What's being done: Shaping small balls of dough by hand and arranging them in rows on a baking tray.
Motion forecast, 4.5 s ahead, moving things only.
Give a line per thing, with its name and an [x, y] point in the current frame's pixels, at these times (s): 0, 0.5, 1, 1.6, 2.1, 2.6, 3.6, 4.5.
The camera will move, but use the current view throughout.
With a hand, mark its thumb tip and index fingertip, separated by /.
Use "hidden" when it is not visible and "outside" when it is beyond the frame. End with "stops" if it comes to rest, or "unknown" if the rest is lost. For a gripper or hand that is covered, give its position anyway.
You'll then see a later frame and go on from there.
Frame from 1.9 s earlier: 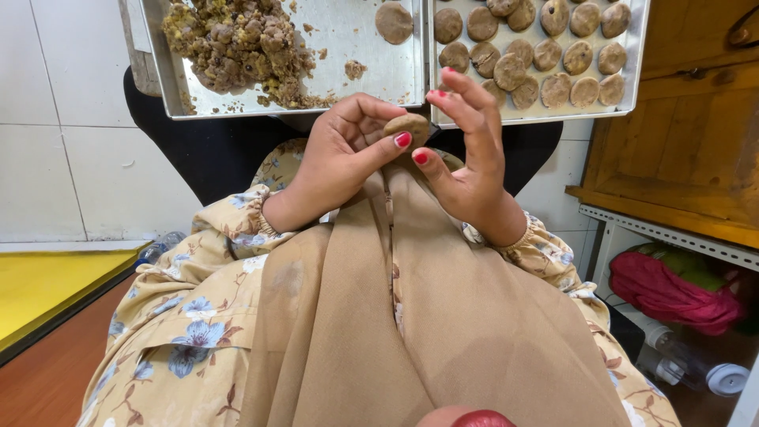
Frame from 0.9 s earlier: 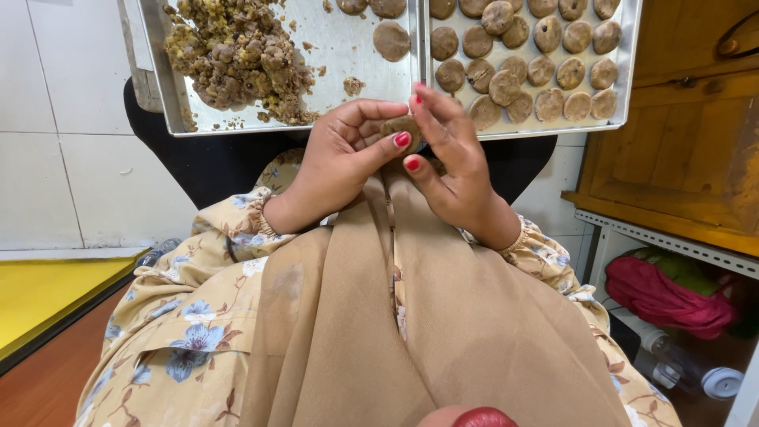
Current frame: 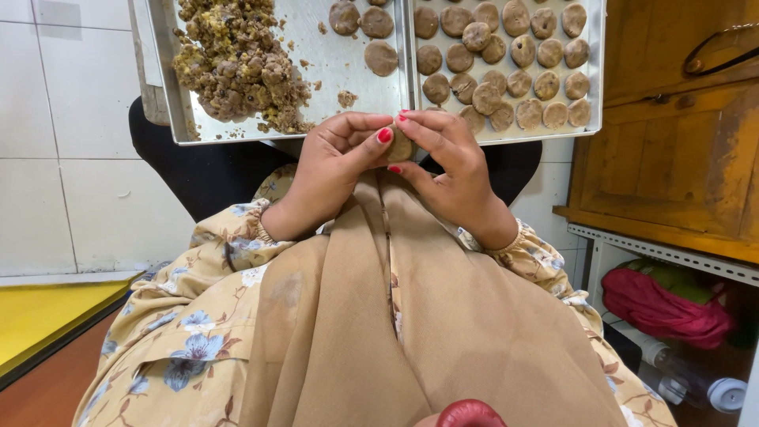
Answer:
flattened brown dough disc: [397, 144] [389, 106] [365, 85] [319, 45] stops
left hand: [385, 135]/[388, 120] [371, 122]/[367, 86] [235, 62]/[224, 43] [196, 64]/[185, 52] [189, 69]/[180, 56] [180, 74]/[169, 61] [161, 61]/[154, 46] [286, 64]/[282, 34]
right hand: [386, 165]/[397, 119] [392, 117]/[392, 90] [323, 66]/[312, 15] [164, 301]/[12, 254] [212, 294]/[73, 281] [210, 299]/[75, 283] [274, 70]/[270, 54] [307, 61]/[301, 36]

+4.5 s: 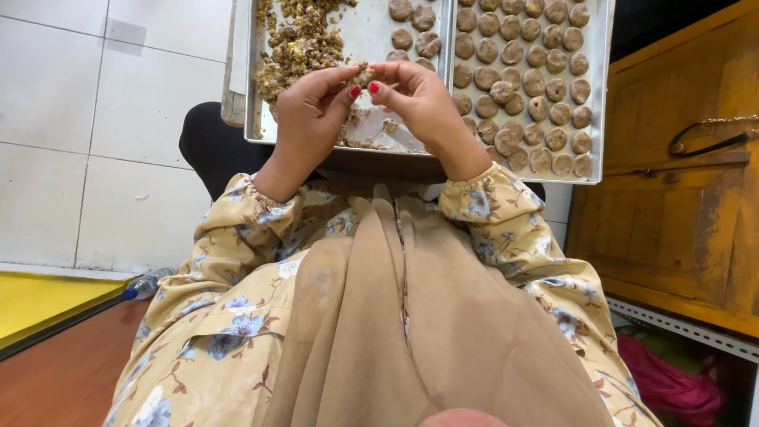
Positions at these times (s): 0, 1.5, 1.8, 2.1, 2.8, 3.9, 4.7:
small brown dough ball: [363, 76] [393, 97] [394, 96] [395, 96] [413, 104] hidden hidden
left hand: [353, 93]/[356, 69] [349, 91]/[343, 80] [350, 91]/[344, 80] [370, 106]/[367, 84] [366, 122]/[385, 100] [315, 51]/outside [362, 75]/[407, 28]
right hand: [370, 93]/[367, 72] [404, 108]/[396, 92] [391, 126]/[384, 120] [408, 107]/[399, 86] [427, 104]/[413, 91] [382, 88]/[390, 26] [409, 48]/outside

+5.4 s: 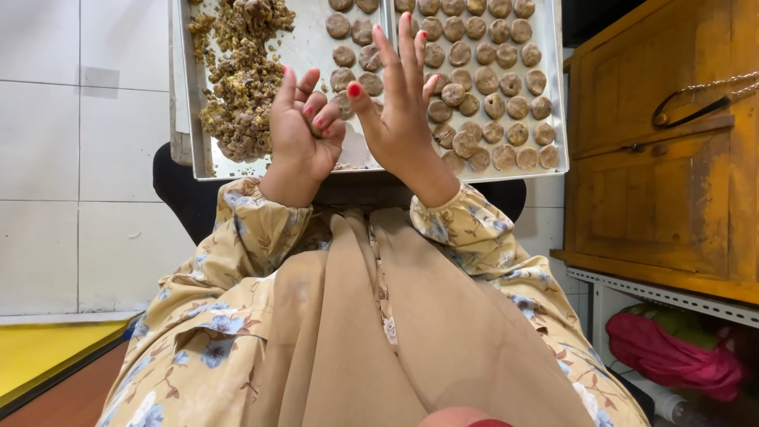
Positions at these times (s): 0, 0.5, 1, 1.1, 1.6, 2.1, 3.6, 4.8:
left hand: [282, 70]/[312, 73] [280, 74]/[297, 75] [300, 77]/[321, 83] [262, 75]/[297, 112] [282, 78]/[313, 102] [277, 156]/[294, 89] [336, 107]/[384, 88] [381, 165]/[390, 151]
right hand: [351, 91]/[375, 32] [363, 125]/[369, 92] [360, 135]/[364, 99] [359, 137]/[363, 104] [359, 135]/[358, 107] [314, 136]/[313, 68] [357, 143]/[360, 89] [381, 174]/[383, 146]

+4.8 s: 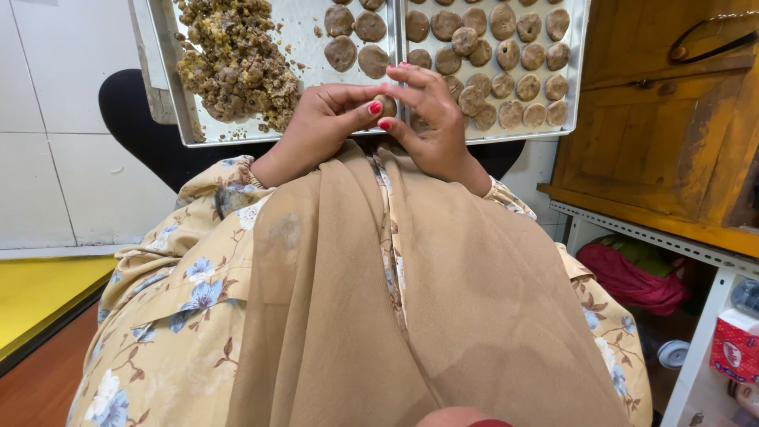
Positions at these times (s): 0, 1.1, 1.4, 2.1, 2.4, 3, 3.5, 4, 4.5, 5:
small brown dough ball: [384, 107] [389, 98] [395, 100] [395, 98] [392, 92] [390, 97] [389, 97] [393, 101] [398, 104] [394, 111]
left hand: [377, 111]/[388, 93] [379, 109]/[390, 86] [384, 115]/[391, 92] [384, 101]/[387, 89] [384, 104]/[386, 81] [381, 100]/[386, 89] [378, 98]/[384, 74] [385, 106]/[379, 97] [389, 110]/[393, 96] [387, 110]/[383, 105]
right hand: [377, 122]/[380, 88] [389, 115]/[393, 84] [390, 113]/[393, 84] [387, 116]/[393, 85] [387, 116]/[401, 75] [392, 115]/[395, 77] [389, 116]/[397, 83] [400, 105]/[399, 89] [411, 101]/[399, 92] [398, 111]/[395, 104]

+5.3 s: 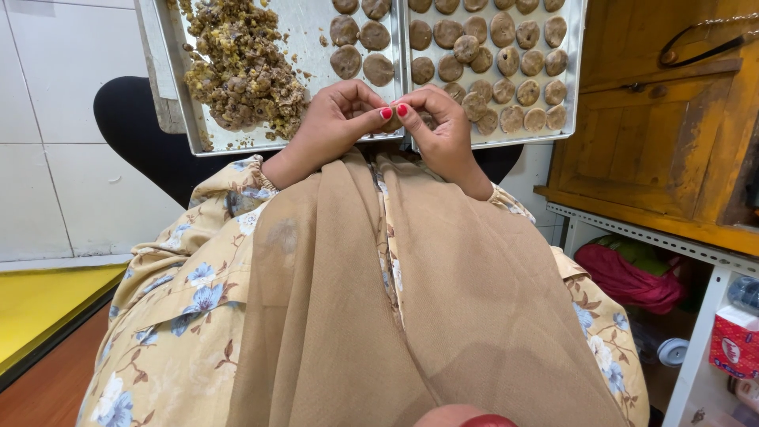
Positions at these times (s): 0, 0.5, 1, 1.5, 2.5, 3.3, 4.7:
small brown dough ball: [393, 116] [393, 101] [391, 98] [386, 99] hidden [551, 114] [504, 105]
left hand: [387, 118]/[384, 112] [383, 109]/[383, 96] [383, 108]/[382, 92] [379, 98]/[384, 84] [386, 94]/[388, 89] [388, 93]/[390, 91] [221, 59]/[243, 60]
right hand: [398, 111]/[394, 110] [390, 117]/[394, 84] [389, 116]/[394, 85] [389, 117]/[402, 70] [537, 93]/[543, 73] [528, 108]/[533, 88] [303, 79]/[294, 74]

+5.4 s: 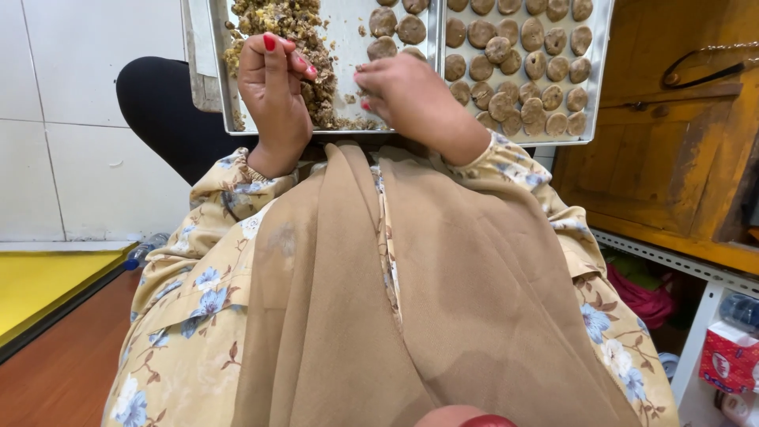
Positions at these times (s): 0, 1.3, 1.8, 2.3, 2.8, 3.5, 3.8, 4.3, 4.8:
right hand: [364, 104]/[354, 80] [360, 101]/[363, 100] [372, 116]/[370, 102] [417, 46]/[404, 71] [427, 38]/[428, 79] [405, 70]/[392, 45] [436, 35]/[391, 53] [428, 47]/[437, 91] [431, 45]/[399, 66]

